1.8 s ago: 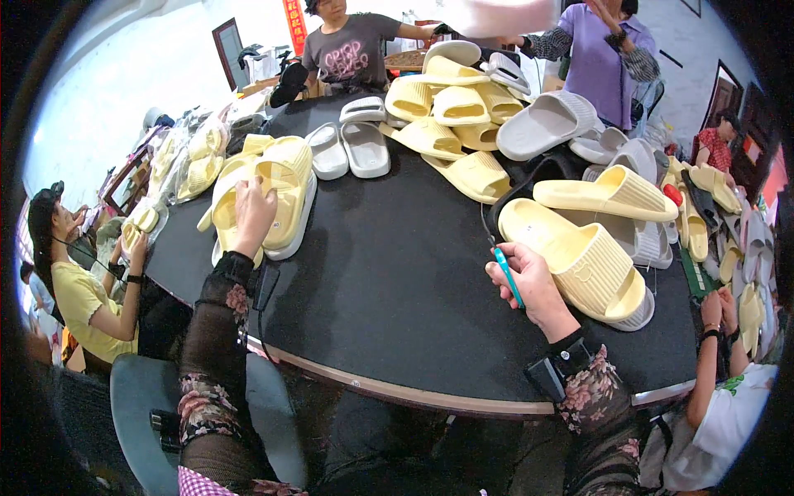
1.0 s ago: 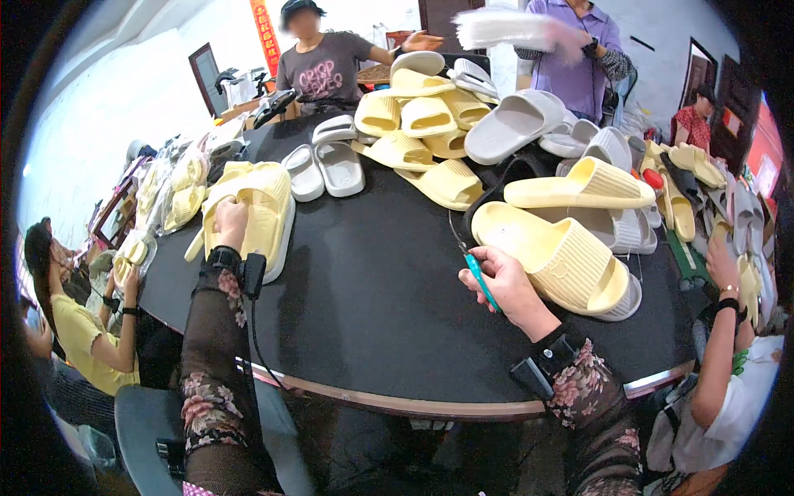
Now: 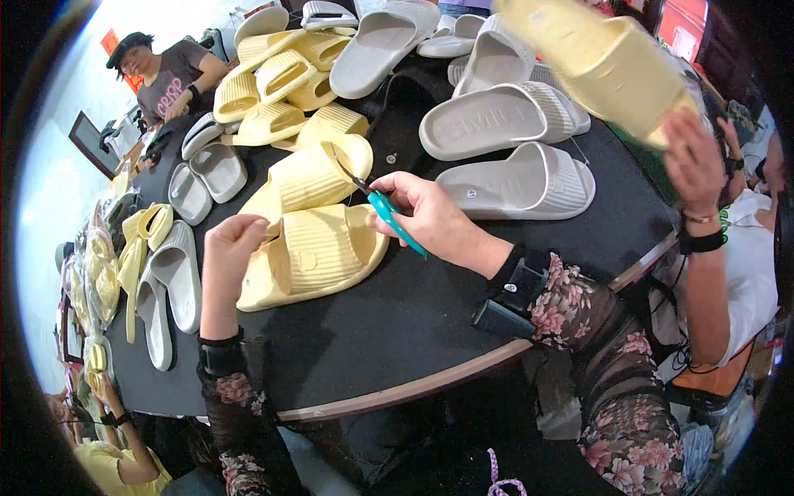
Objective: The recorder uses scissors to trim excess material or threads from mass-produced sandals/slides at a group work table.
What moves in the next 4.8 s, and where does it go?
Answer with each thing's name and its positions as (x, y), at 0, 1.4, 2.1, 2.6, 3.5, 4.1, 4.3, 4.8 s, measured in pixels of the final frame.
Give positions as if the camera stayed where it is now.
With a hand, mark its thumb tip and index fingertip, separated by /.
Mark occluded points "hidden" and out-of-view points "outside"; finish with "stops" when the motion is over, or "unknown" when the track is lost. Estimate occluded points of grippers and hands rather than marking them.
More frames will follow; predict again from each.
teal-handled scissors: (381, 206) (388, 208) (384, 196) (391, 178) (382, 210) (375, 231) (379, 227) (407, 218)
pair of yellow slides: (310, 221) (290, 215) (286, 207) (287, 205) (248, 203) (257, 202) (270, 201) (264, 217)
left hand: (260, 222)/(265, 223) (268, 226)/(267, 210) (273, 231)/(271, 213) (279, 245)/(281, 222) (223, 224)/(214, 208) (228, 223)/(221, 208) (239, 222)/(233, 206) (273, 220)/(267, 209)
right hand: (368, 221)/(372, 200) (383, 223)/(386, 188) (378, 216)/(385, 178) (387, 193)/(393, 156) (371, 234)/(375, 193) (376, 248)/(373, 215) (379, 246)/(378, 211) (400, 232)/(395, 197)

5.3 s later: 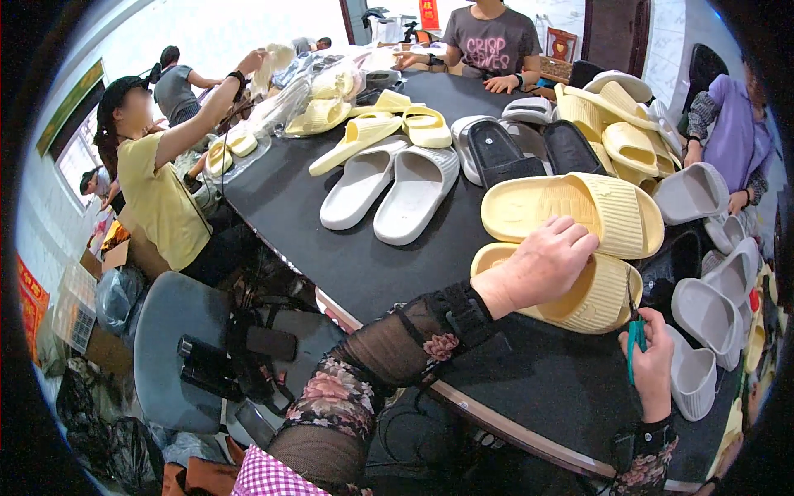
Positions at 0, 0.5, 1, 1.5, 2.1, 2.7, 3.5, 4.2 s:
pair of yellow slides: (568, 248) (568, 253) (565, 255) (563, 258) (565, 259) (565, 259) (567, 261) (567, 295)
left hand: (582, 257)/(588, 246) (578, 255)/(585, 248) (576, 254)/(582, 245) (574, 256)/(577, 246) (573, 227)/(570, 222) (567, 211)/(566, 219) (543, 214)/(536, 210) (546, 245)/(542, 245)

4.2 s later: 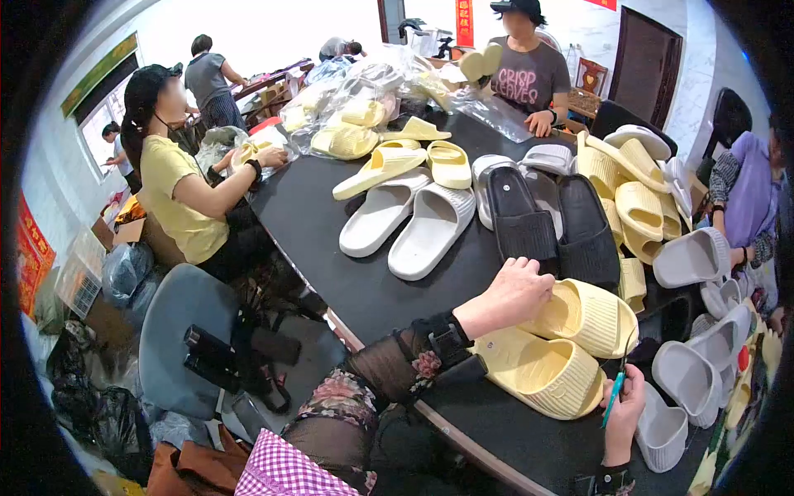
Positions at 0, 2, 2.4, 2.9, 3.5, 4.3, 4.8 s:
teal-handled scissors: (618, 383) (608, 365) (597, 369) (591, 411) (604, 380) (602, 380) (609, 382)
pair of yellow slides: (557, 342) (605, 277) (719, 322) (699, 354) (698, 371) stops
left hand: (545, 294)/(541, 294) (593, 258)/(594, 254) (724, 290)/(718, 284) (700, 353)/(702, 335) outside outside (411, 478)/(433, 476)
right hand: (608, 383)/(621, 368) (606, 367)/(614, 358) (593, 367)/(606, 355) (594, 379)/(605, 358) (596, 379)/(604, 367) (591, 381)/(602, 367) (600, 381)/(608, 367)

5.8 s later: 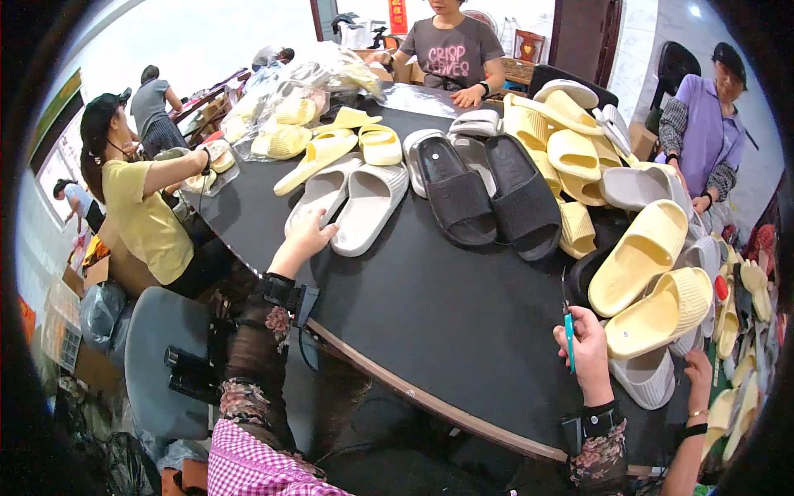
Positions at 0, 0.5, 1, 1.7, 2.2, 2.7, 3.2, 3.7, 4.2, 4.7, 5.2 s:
teal-handled scissors: (568, 326) (571, 327) (568, 327) (583, 324) (596, 319) (583, 318) (575, 321) (574, 323) (584, 327) stops
pair of light gray slides: (347, 205) (351, 202) (346, 219) (456, 271) (497, 285) (488, 283) (498, 283) (505, 261) (497, 287) (497, 289) (477, 253)
left hand: (335, 228)/(321, 210) (361, 194)/(343, 185) (341, 201)/(334, 202) (443, 259)/(454, 258) (496, 281)/(480, 277) (481, 295)/(496, 264) (493, 280)/(497, 271) (482, 261)/(490, 252) (501, 289)/(510, 273) (503, 292)/(514, 281) (483, 261)/(491, 249)
right hand: (556, 328)/(566, 313) (559, 328)/(568, 314) (555, 329)/(566, 314) (571, 322)/(580, 305) (585, 315)/(593, 298) (570, 316)/(580, 296) (564, 321)/(576, 302) (563, 322)/(577, 302) (571, 326)/(583, 306) stops

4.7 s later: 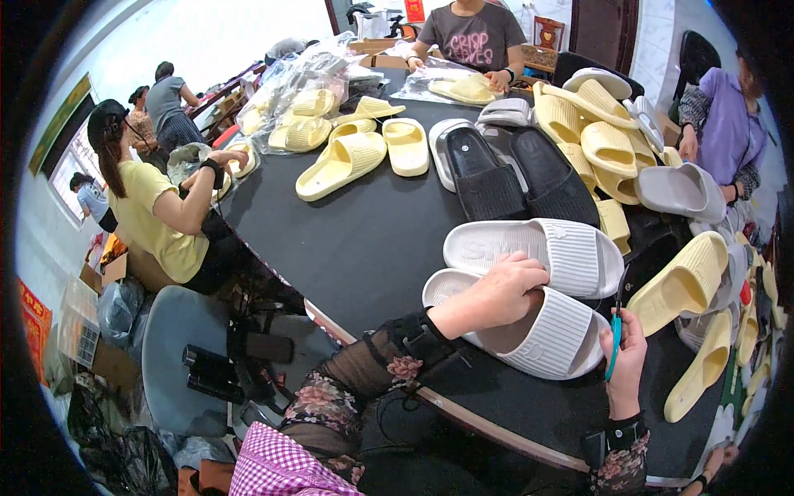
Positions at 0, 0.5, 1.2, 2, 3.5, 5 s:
teal-handled scissors: (617, 332) (617, 332) (575, 346) (579, 343) (617, 329) (621, 327)
pair of light gray slides: (527, 293) (508, 255) (517, 249) (529, 265) (552, 274) (527, 286)
left hand: (534, 296)/(545, 284) (514, 263)/(523, 251) (492, 248)/(499, 236) (503, 265)/(516, 256) (511, 279)/(534, 263) (492, 245)/(488, 226)
right hand: (604, 330)/(613, 310) (606, 330)/(614, 310) (563, 354)/(580, 324) (570, 349)/(586, 324) (604, 331)/(624, 309) (611, 322)/(621, 306)

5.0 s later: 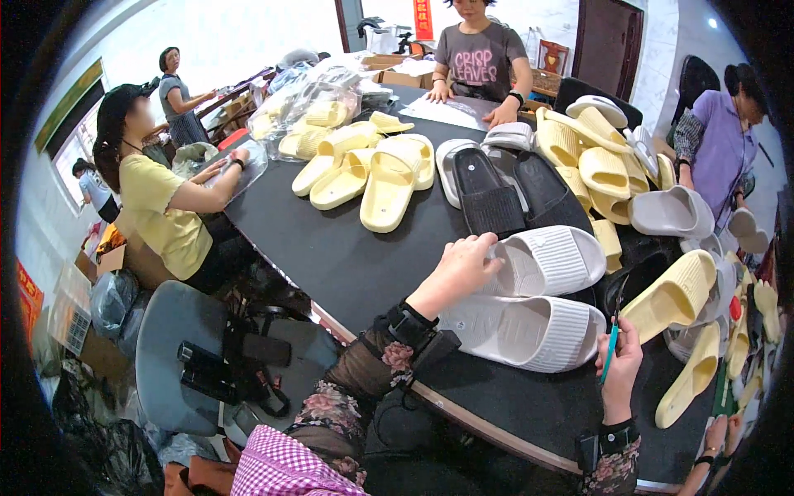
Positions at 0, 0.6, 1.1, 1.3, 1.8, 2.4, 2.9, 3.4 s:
teal-handled scissors: (614, 337) (610, 339) (609, 340) (608, 338) (592, 328) (593, 317) (570, 317) hidden
pair of light gray slides: (526, 298) (504, 314) (499, 333) (495, 338) (500, 335) (505, 324) (610, 307) (692, 327)
left hand: (495, 258)/(491, 240) (467, 277)/(471, 259) (453, 312)/(459, 273) (431, 328)/(432, 286) (436, 357)/(450, 322) (487, 331)/(480, 321) (603, 295)/(595, 285) (682, 359)/(691, 335)
right hand: (604, 332)/(614, 318) (602, 333)/(611, 318) (601, 334)/(612, 318) (599, 334)/(610, 318) (588, 328)/(604, 311) (590, 319)/(604, 307) (568, 319)/(574, 312) (564, 324)/(559, 304)

